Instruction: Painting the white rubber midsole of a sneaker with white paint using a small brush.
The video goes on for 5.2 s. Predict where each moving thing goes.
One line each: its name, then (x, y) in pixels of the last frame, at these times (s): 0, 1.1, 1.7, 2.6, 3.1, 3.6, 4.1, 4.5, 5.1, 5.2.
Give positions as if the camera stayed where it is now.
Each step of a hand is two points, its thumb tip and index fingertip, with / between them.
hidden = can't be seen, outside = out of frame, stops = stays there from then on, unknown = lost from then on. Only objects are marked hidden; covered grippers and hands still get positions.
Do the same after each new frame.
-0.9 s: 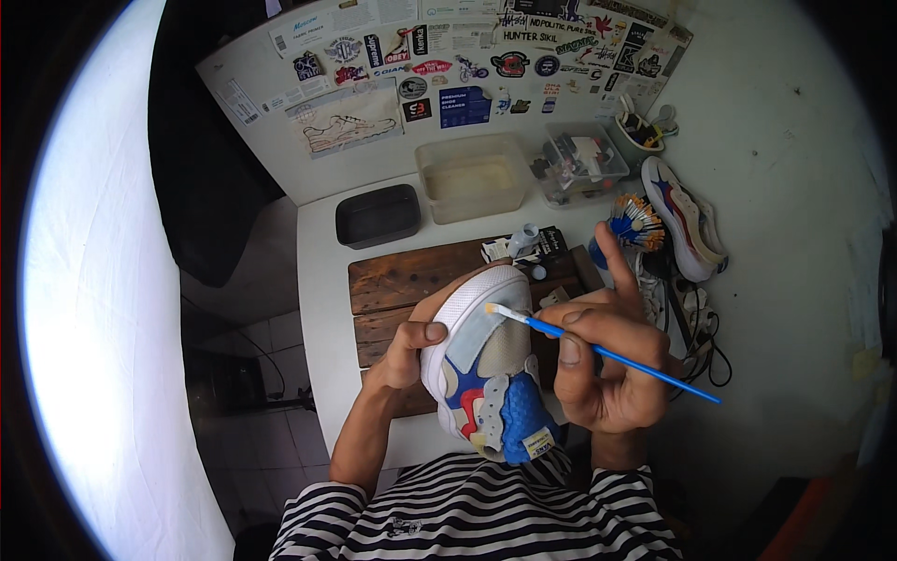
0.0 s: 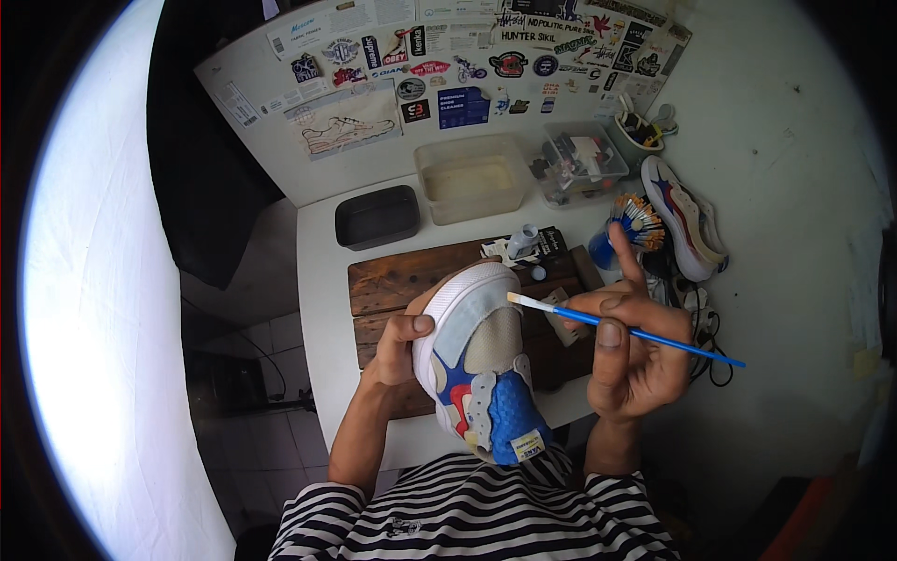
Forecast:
white, blue and red sneaker: (481, 365) (496, 355) (496, 357) (503, 363) stops
small blue paintbrush: (626, 331) (547, 203) (568, 199) (520, 286) (513, 283) (517, 280) (497, 292) (507, 280) (510, 297) (497, 305)
left hand: (424, 324)/(468, 281) (439, 302)/(502, 278) (440, 296)/(504, 276) (437, 304)/(489, 301) stops
right hand: (595, 317)/(611, 301) (536, 213)/(540, 208) (559, 202)/(561, 200) (496, 287)/(498, 277) (490, 286)/(491, 275) (487, 285)/(490, 274) (474, 293)/(473, 284) (482, 289)/(482, 279) (481, 294)/(479, 279) (475, 298)/(472, 283)

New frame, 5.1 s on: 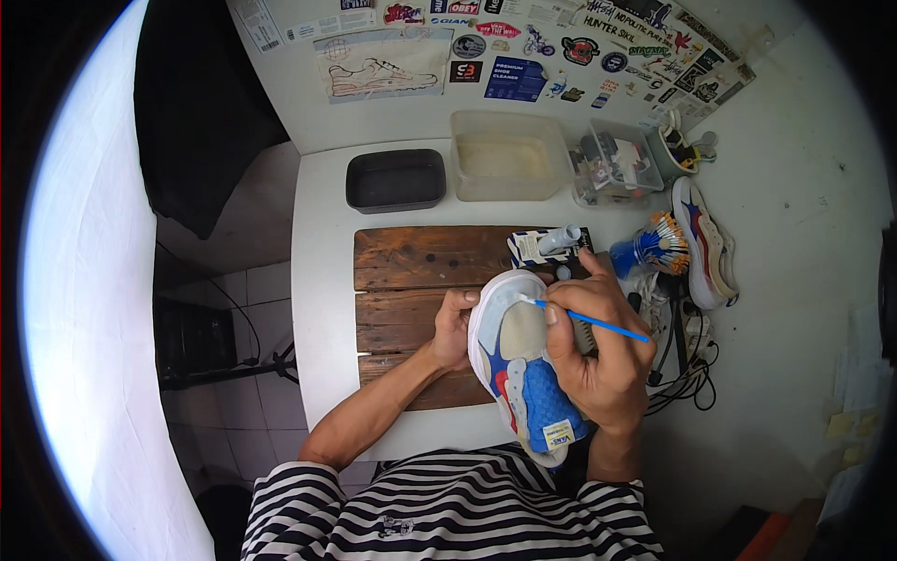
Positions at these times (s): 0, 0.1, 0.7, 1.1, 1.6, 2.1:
small blue paintbrush: (584, 318) (569, 323) (582, 318) (584, 306) (609, 294) (578, 308)
right hand: (548, 306)/(557, 293) (540, 309)/(547, 295) (552, 303)/(559, 292) (556, 297)/(564, 287) (569, 291)/(576, 282) (551, 306)/(559, 296)

